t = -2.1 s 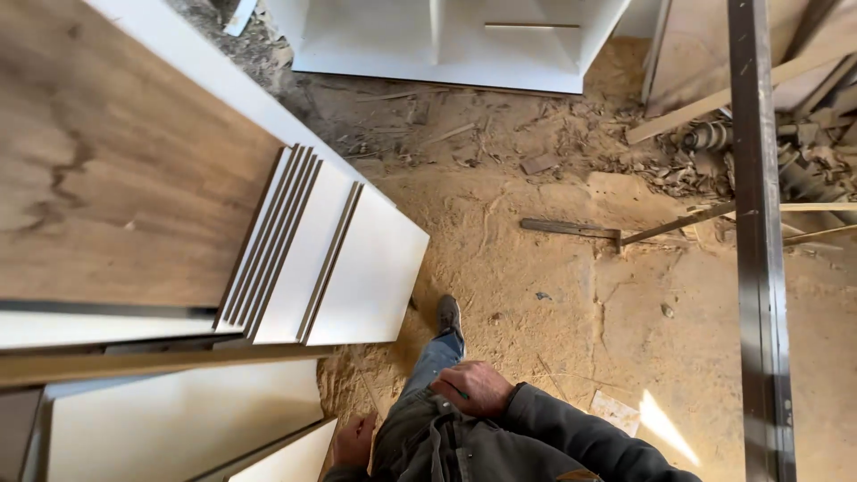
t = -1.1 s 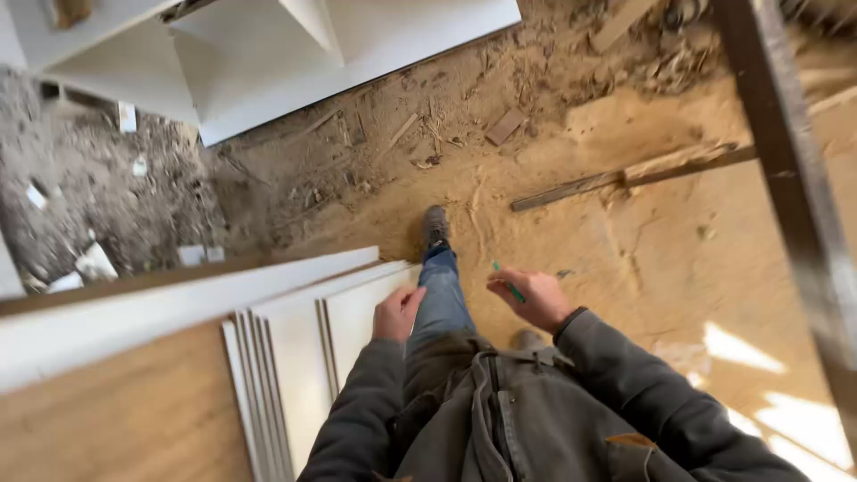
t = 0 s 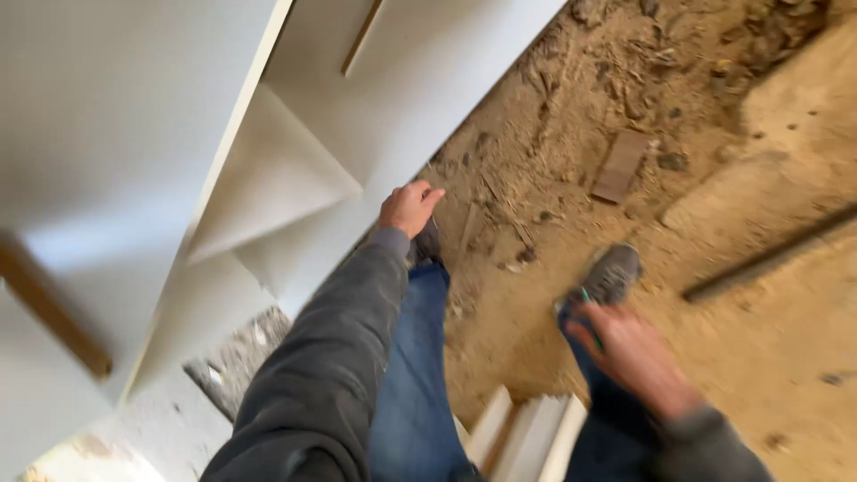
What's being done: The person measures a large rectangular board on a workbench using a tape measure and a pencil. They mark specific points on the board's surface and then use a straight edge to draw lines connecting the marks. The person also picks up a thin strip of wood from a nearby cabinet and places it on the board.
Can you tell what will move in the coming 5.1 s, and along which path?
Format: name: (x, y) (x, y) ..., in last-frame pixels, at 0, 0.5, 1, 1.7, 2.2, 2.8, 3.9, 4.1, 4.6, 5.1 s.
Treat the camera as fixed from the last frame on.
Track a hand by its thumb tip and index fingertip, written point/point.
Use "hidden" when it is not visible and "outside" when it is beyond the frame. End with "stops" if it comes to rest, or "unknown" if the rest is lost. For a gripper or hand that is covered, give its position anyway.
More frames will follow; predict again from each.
thin wooden strip: (367, 27) (367, 27) (389, 61) hidden hidden hidden hidden hidden hidden hidden
green pencil: (587, 297) (624, 322) (661, 347) outside outside outside outside outside outside outside
left hand: (441, 192)/(428, 196) (378, 150)/(359, 142) (360, 190)/(352, 190) (629, 469)/(630, 471) outside outside outside outside outside outside

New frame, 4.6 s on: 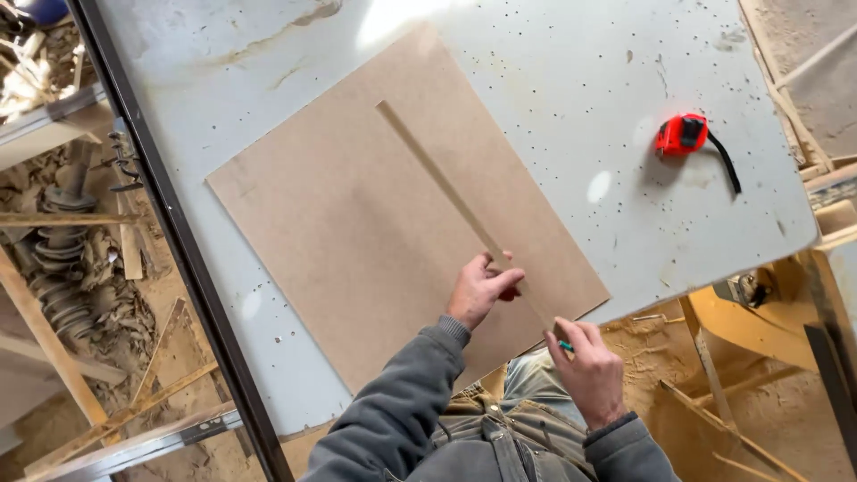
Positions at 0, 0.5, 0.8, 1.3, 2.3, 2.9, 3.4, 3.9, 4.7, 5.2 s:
thin wooden strip: (469, 217) (511, 147) (515, 149) (524, 148) (506, 137) (506, 131) (507, 130) (521, 148) (523, 148) (524, 139)
green pencil: (565, 345) (597, 279) (604, 290) (613, 295) (604, 291) (608, 286) (608, 285) (620, 291) (623, 291) (622, 282)
left hand: (518, 270)/(511, 257) (528, 193)/(516, 170) (529, 191)/(525, 141) (536, 186)/(531, 136) (523, 177)/(513, 128) (527, 176)/(512, 125) (525, 176)/(511, 125) (535, 181)/(523, 131) (537, 182)/(524, 131) (534, 154)/(525, 118)
right hand: (547, 337)/(557, 322) (582, 265)/(592, 251) (586, 275)/(600, 257) (592, 274)/(607, 256) (588, 272)/(602, 257) (592, 269)/(605, 256) (593, 267)/(605, 253) (602, 273)/(614, 260) (604, 274)/(615, 262) (605, 263)/(619, 251)

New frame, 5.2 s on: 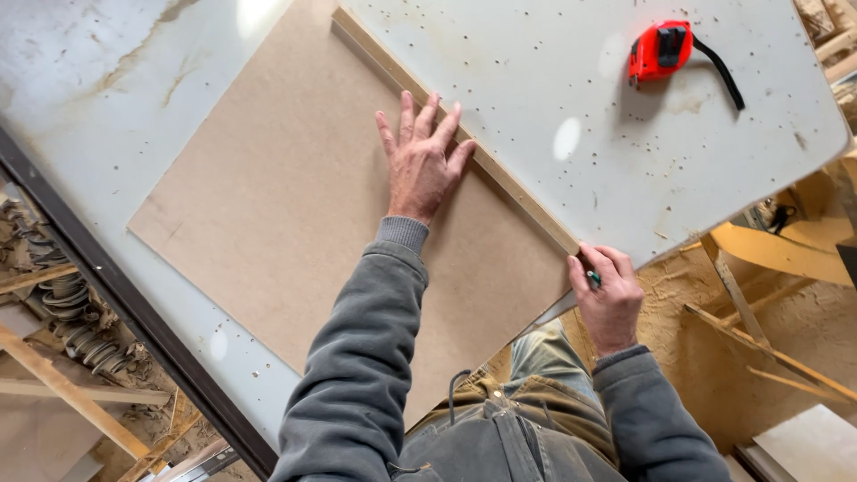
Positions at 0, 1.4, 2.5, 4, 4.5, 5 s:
thin wooden strip: (458, 131) (436, 125) (432, 127) (459, 156) (463, 159) (438, 148)
green pencil: (592, 277) (554, 280) (583, 312) (344, 52) (331, 45) (399, 153)
left hand: (474, 145)/(455, 104) (482, 168)/(443, 112) (476, 162)/(445, 106) (490, 165)/(476, 155) (493, 176)/(477, 155) (423, 165)/(435, 118)
right hand: (572, 257)/(585, 242) (548, 281)/(549, 263) (571, 307)/(578, 288) (368, 88)/(347, 62) (360, 81)/(333, 53) (406, 169)/(376, 138)

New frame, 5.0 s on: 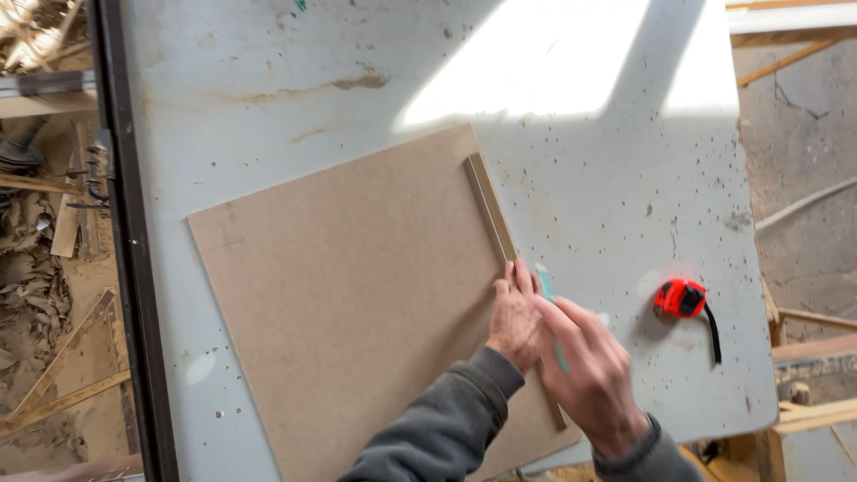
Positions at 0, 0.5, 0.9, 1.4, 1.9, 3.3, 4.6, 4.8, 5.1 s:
thin wooden strip: (518, 288) (528, 275) (520, 266) (535, 270) (528, 263) (545, 266) (618, 291) (624, 340) (624, 340)
green pencil: (552, 316) hidden hidden hidden (491, 268) (509, 278) (642, 382) (595, 419) (603, 439)
left hand: (497, 294)/(526, 264) (546, 305)/(554, 272) (532, 285)/(541, 247) (547, 299)/(550, 264) (534, 315)/(549, 272) (548, 301)/(557, 266) outside outside outside
right hand: (544, 326)/(544, 299) (482, 393)/(491, 373) (488, 379)/(516, 347) (482, 331)/(504, 309) (480, 274)/(489, 256) (499, 335)/(507, 317) (603, 393)/(622, 375) (579, 438)/(581, 416) (588, 464)/(584, 436)

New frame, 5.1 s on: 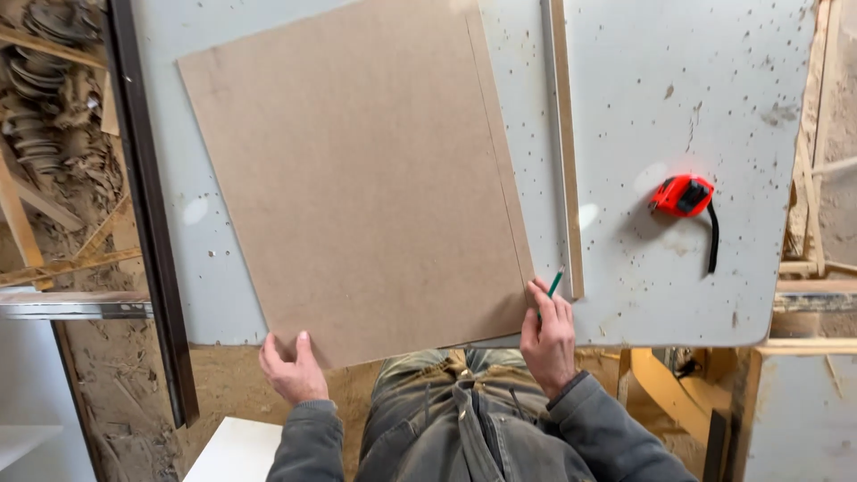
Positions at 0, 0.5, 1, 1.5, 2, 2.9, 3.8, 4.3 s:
thin wooden strip: (565, 145) (565, 145) (579, 107) (652, 145) stops
green pencil: (552, 289) (558, 304) (620, 233) (474, 190) (450, 240) (415, 312) (627, 308) (645, 341)
large brown MDF board: (362, 174) (360, 167) (347, 146) (329, 156) (327, 142) (385, 155) (412, 178) (423, 199)
left hand: (305, 334)/(270, 334) (222, 303)/(224, 300) (228, 321)/(217, 317) (264, 335)/(266, 335) (219, 310)/(225, 305) (226, 202)/(222, 193) (269, 319)/(272, 306) (290, 341)/(276, 335)
right hand: (533, 311)/(533, 284) (538, 321)/(538, 300) (585, 247)/(604, 230) (454, 225)/(462, 191) (442, 269)/(444, 238) (408, 338)/(415, 306) (594, 309)/(611, 296) (618, 339)/(626, 330)

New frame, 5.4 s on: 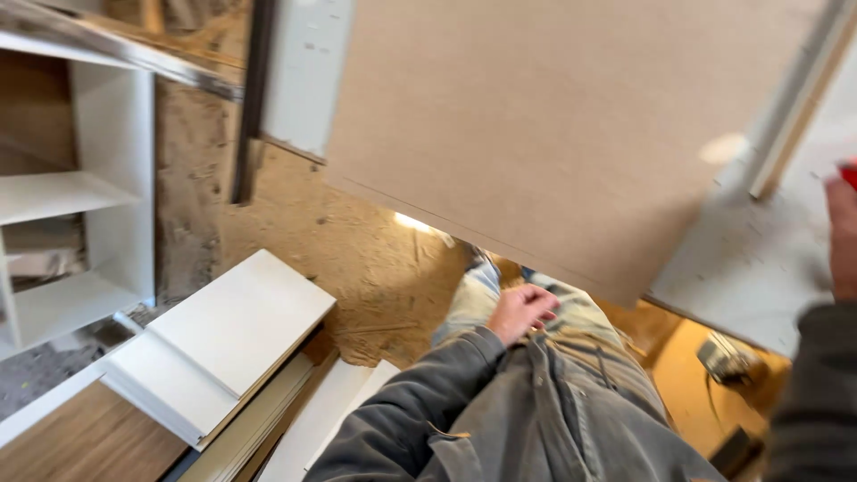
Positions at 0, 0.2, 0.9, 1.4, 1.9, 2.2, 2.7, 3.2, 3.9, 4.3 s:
green pencil: (786, 282) (806, 282) (432, 357) (404, 366) (392, 341) (352, 298) (330, 267) (452, 203) (442, 207) (438, 214)
red tape measure: (777, 236) (765, 267) (382, 398) (338, 439) (333, 397) (314, 367) (299, 319) (366, 215) (354, 219) (355, 230)
left hand: (551, 296)/(555, 299) (560, 297)/(568, 293) (396, 331)/(425, 325) (356, 392)/(371, 368) (373, 365)/(359, 358) (367, 343)/(354, 339) (339, 288)/(338, 288) (293, 185)/(306, 188) (307, 215)/(316, 219) (312, 217)/(321, 212)

